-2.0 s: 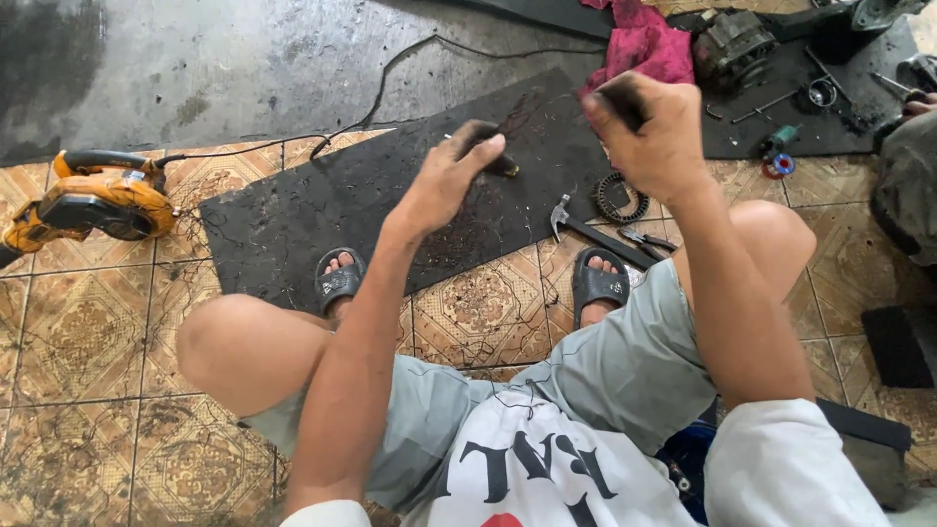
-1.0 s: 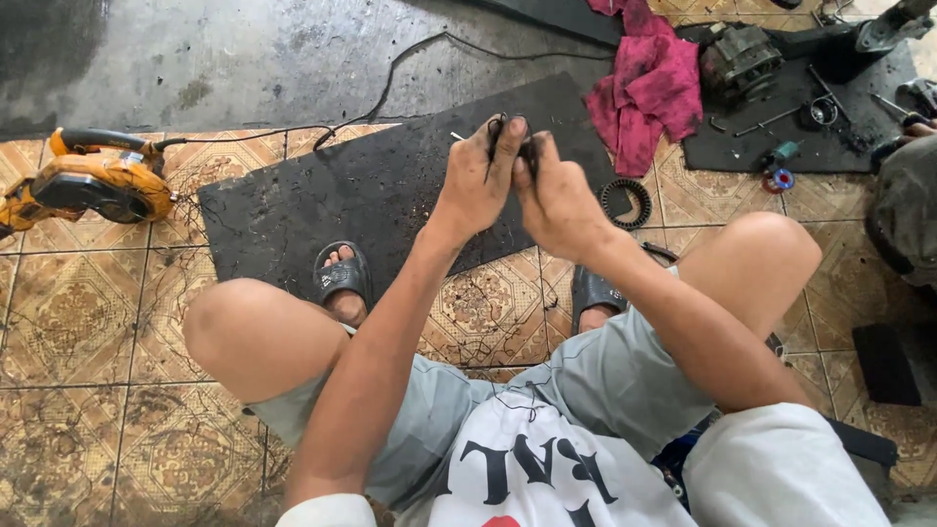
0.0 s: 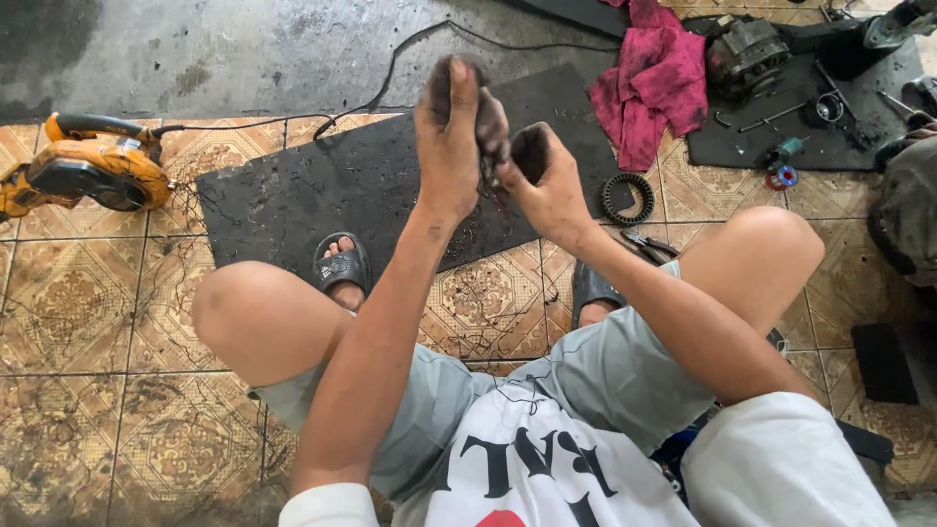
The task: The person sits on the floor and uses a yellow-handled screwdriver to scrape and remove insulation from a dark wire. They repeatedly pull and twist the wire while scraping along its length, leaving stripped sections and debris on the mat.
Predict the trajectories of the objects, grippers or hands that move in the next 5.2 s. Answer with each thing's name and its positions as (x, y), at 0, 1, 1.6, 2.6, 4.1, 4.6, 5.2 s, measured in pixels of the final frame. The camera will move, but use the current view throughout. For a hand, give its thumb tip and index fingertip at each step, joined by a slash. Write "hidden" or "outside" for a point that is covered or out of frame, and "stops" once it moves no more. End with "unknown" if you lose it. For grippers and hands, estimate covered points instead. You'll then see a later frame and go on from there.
bundle of dark copper wire: (480, 132) (415, 132) (396, 73) (382, 82) (549, 151) (514, 130) (556, 155)
left hand: (466, 71)/(489, 106) (339, 59)/(385, 112) (378, 44)/(420, 79) (355, 31)/(387, 103) (545, 129)/(509, 189) (502, 114)/(507, 179) (565, 203)/(544, 208)
right hand: (497, 164)/(514, 160) (473, 191)/(483, 170) (484, 174)/(508, 94) (529, 167)/(570, 150) (600, 130)/(657, 105) (663, 56)/(692, 46) (557, 104)/(542, 130)

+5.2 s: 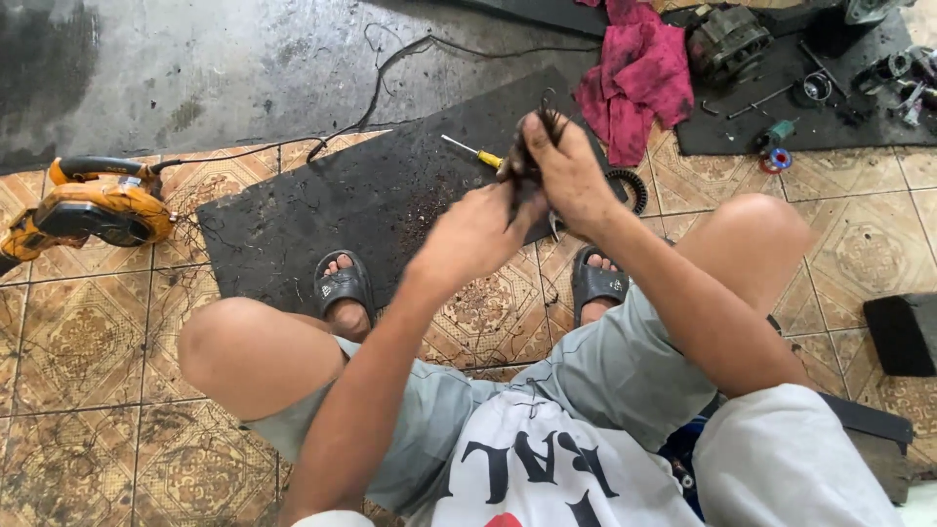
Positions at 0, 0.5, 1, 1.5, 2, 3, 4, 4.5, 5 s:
bundle of dark copper wire: (530, 161) (514, 168) (536, 185) (559, 166) (533, 144) (420, 128) (349, 141) (428, 130) (362, 116)
left hand: (542, 208)/(524, 214) (475, 117)/(501, 141) (479, 129)/(484, 133) (540, 166)/(536, 192) (557, 167)/(524, 117) (378, 95)/(425, 104) (257, 93)/(335, 124) (419, 102)/(437, 89) (317, 75)/(366, 122)
right hand: (526, 112)/(514, 138) (536, 137)/(523, 194) (556, 159)/(497, 171) (584, 113)/(553, 137) (542, 141)/(528, 122) (481, 185)/(507, 192) (447, 220)/(485, 235) (456, 192)/(472, 212) (480, 192)/(497, 210)

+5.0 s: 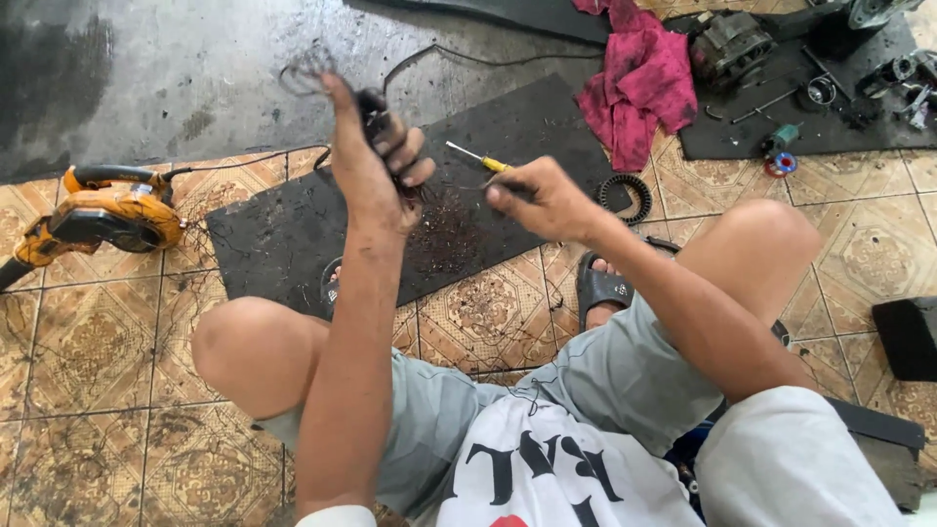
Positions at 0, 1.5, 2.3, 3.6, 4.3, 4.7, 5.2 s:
bundle of dark copper wire: (373, 124) (488, 147) (491, 143) (552, 187) (548, 178) (540, 187) (514, 165)
left hand: (331, 85)/(377, 130) (499, 135)/(492, 186) (506, 149)/(518, 171) (547, 205)/(512, 245) (546, 194)/(529, 249) (550, 181)/(561, 203) (513, 206)/(493, 173)
right hand: (487, 198)/(504, 216) (534, 184)/(537, 134) (538, 130)/(531, 113) (570, 106)/(557, 110) (591, 185)/(503, 126) (529, 162)/(510, 155) (499, 159)/(492, 139)

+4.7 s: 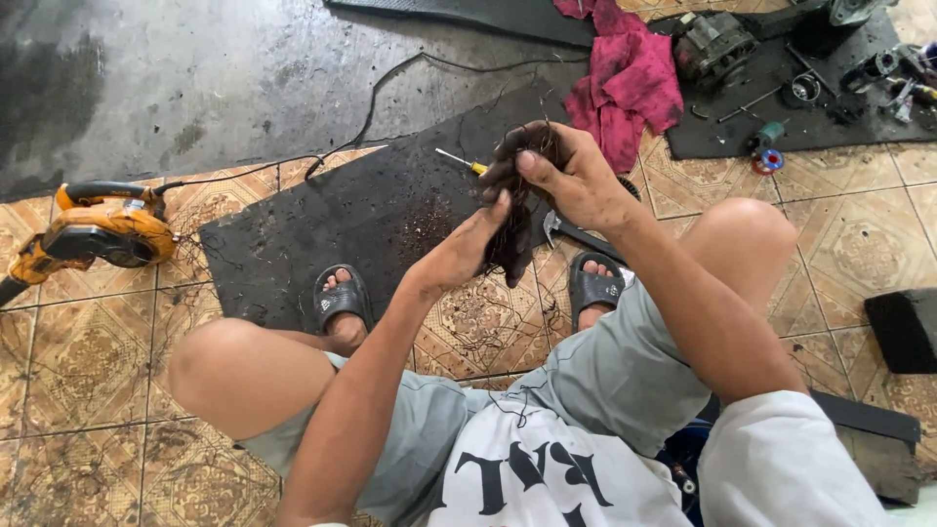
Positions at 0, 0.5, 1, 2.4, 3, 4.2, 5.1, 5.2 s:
bundle of dark copper wire: (520, 190) (496, 169) (469, 172) (373, 93) (485, 189) (496, 198) (462, 198) (471, 200)
left hand: (528, 184)/(545, 206) (498, 209)/(477, 177) (485, 183)/(478, 172) (392, 101)/(375, 118) (468, 200)/(479, 195) (497, 213)/(489, 198) (473, 212)/(457, 202) (488, 216)/(454, 208)
right hand: (505, 166)/(487, 160) (479, 163)/(473, 144) (521, 157)/(533, 74) (461, 167)/(461, 167) (503, 108)/(508, 112) (506, 120)/(496, 117) (503, 98)/(518, 120) (493, 110)/(501, 130)

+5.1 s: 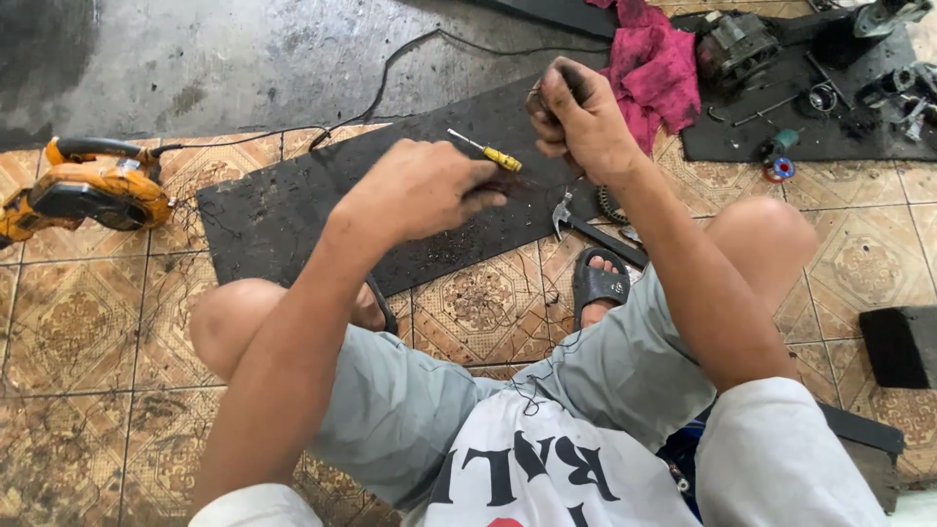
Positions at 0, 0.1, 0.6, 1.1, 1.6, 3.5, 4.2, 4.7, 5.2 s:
bundle of dark copper wire: (490, 181) (498, 184) (446, 89) (467, 124) (505, 150) (304, 52) (502, 192) (496, 215) (522, 196)
left hand: (501, 197)/(483, 185) (518, 201)/(482, 191) (457, 107)/(443, 86) (460, 130)/(448, 133) (500, 166)/(494, 174) (328, 6)/(330, 56) (468, 190)/(496, 190) (509, 227)/(481, 227) (534, 221)/(524, 248)
right hand: (546, 78)/(556, 103) (527, 92)/(533, 113) (509, 155)/(506, 151) (575, 113)/(584, 115) (494, 140)/(502, 149) (527, 98)/(521, 105) (589, 89)/(595, 77) (492, 150)/(496, 85) (509, 160)/(499, 180)

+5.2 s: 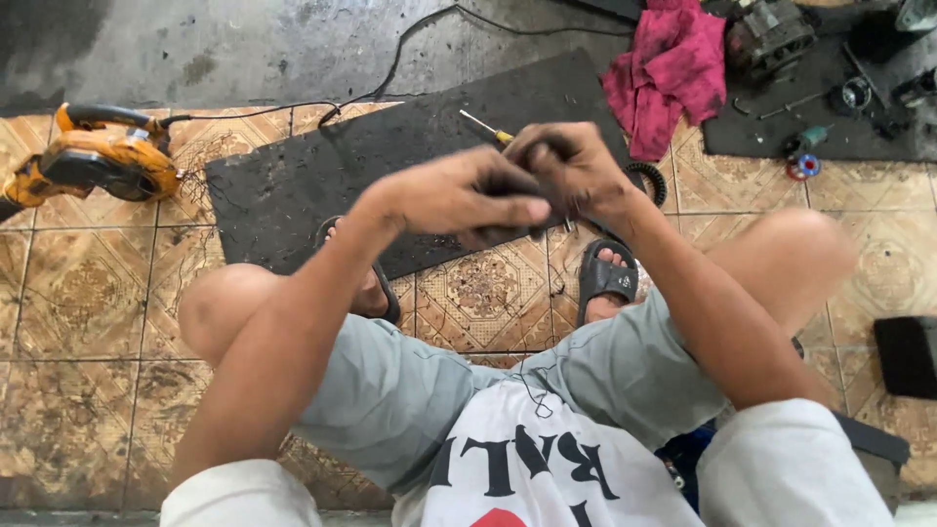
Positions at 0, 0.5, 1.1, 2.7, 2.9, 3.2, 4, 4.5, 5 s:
bundle of dark copper wire: (534, 183) (487, 119) (523, 121) (50, 201) (76, 151) (371, 136) (550, 73) (468, 39) (557, 156)
left hand: (546, 210)/(533, 237) (509, 123)/(486, 150) (498, 140)/(504, 124) (99, 180)/(65, 194) (186, 160)/(149, 195) (375, 118)/(333, 131) (536, 98)/(504, 97) (447, 62)/(427, 58) (556, 167)/(521, 149)
right hand: (522, 145)/(511, 165) (486, 158)/(491, 168) (539, 131)/(545, 121) (665, 128)/(675, 129) (555, 201)/(563, 196) (505, 237)/(491, 160) (547, 63)/(535, 95) (568, 80)/(580, 98) (556, 71)/(558, 85)

